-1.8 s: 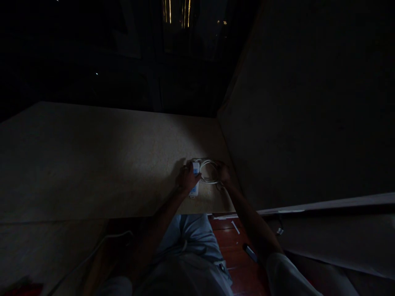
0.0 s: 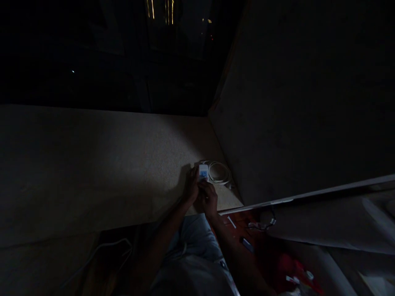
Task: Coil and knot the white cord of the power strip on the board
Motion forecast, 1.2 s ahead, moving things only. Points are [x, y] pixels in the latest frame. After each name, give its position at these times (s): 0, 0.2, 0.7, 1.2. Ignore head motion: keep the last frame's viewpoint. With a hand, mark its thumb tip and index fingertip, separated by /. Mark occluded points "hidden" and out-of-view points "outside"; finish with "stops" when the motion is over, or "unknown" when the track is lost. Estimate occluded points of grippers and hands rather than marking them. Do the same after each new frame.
white power strip with cord: [206, 173] [205, 176] [206, 181] [206, 181]
right hand: [203, 191]/[197, 186] [197, 194]/[190, 193] [175, 201]/[173, 204] [174, 203]/[171, 206]

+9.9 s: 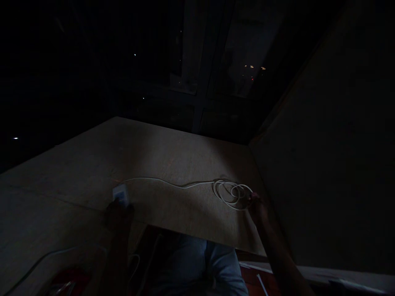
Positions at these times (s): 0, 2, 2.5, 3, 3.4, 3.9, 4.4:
white power strip with cord: [185, 187] [190, 182] [191, 181] [192, 181] [198, 176] [190, 179] [190, 183]
left hand: [130, 203]/[119, 199] [202, 199]/[201, 198] [199, 199]/[200, 201] [201, 200]/[202, 203] [200, 196]/[201, 199] [181, 193]/[181, 193] [179, 190]/[178, 182]
right hand: [250, 195]/[251, 197] [236, 206]/[228, 203] unknown

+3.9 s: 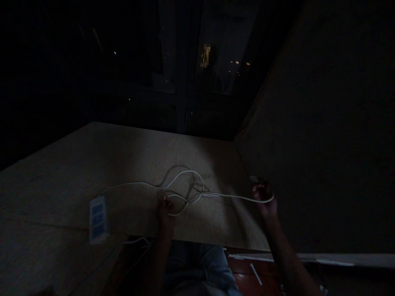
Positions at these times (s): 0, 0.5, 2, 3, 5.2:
white power strip with cord: [173, 183] [172, 187] [173, 187] [172, 190] [162, 191]
left hand: [165, 198]/[165, 198] [159, 196]/[159, 188] [197, 208]/[194, 204] [189, 206]/[188, 206] [133, 205]/[139, 201]
right hand: [265, 182]/[268, 181] [250, 200]/[252, 199] [198, 212]/[194, 208] [205, 207]/[204, 197] [261, 202]/[262, 201]

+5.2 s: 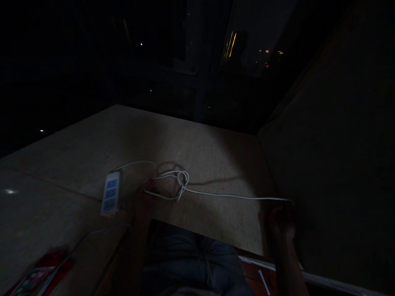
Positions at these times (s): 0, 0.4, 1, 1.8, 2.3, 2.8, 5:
white power strip with cord: [173, 175] [174, 175] [188, 172] [183, 173] [185, 173] [181, 174] [199, 187]
left hand: [143, 184]/[149, 181] [183, 185]/[181, 180] [224, 206]/[224, 207] [206, 201]/[203, 195] [203, 200]/[200, 195] [199, 199]/[197, 195] [200, 193]/[197, 195]
right hand: [287, 206]/[289, 205] [299, 207]/[294, 206] [226, 212]/[214, 199] [211, 194]/[203, 186] [213, 186]/[211, 184] unknown

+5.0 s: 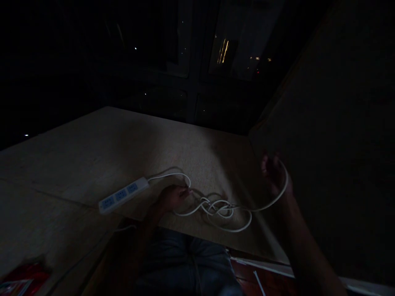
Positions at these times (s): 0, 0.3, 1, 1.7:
left hand: [191, 194]/[188, 196] [189, 202]/[187, 197] [186, 199]/[189, 201] [176, 196]/[186, 198]
right hand: [265, 162]/[263, 157] [232, 166]/[233, 164] [222, 185]/[225, 186] [245, 194]/[243, 202]

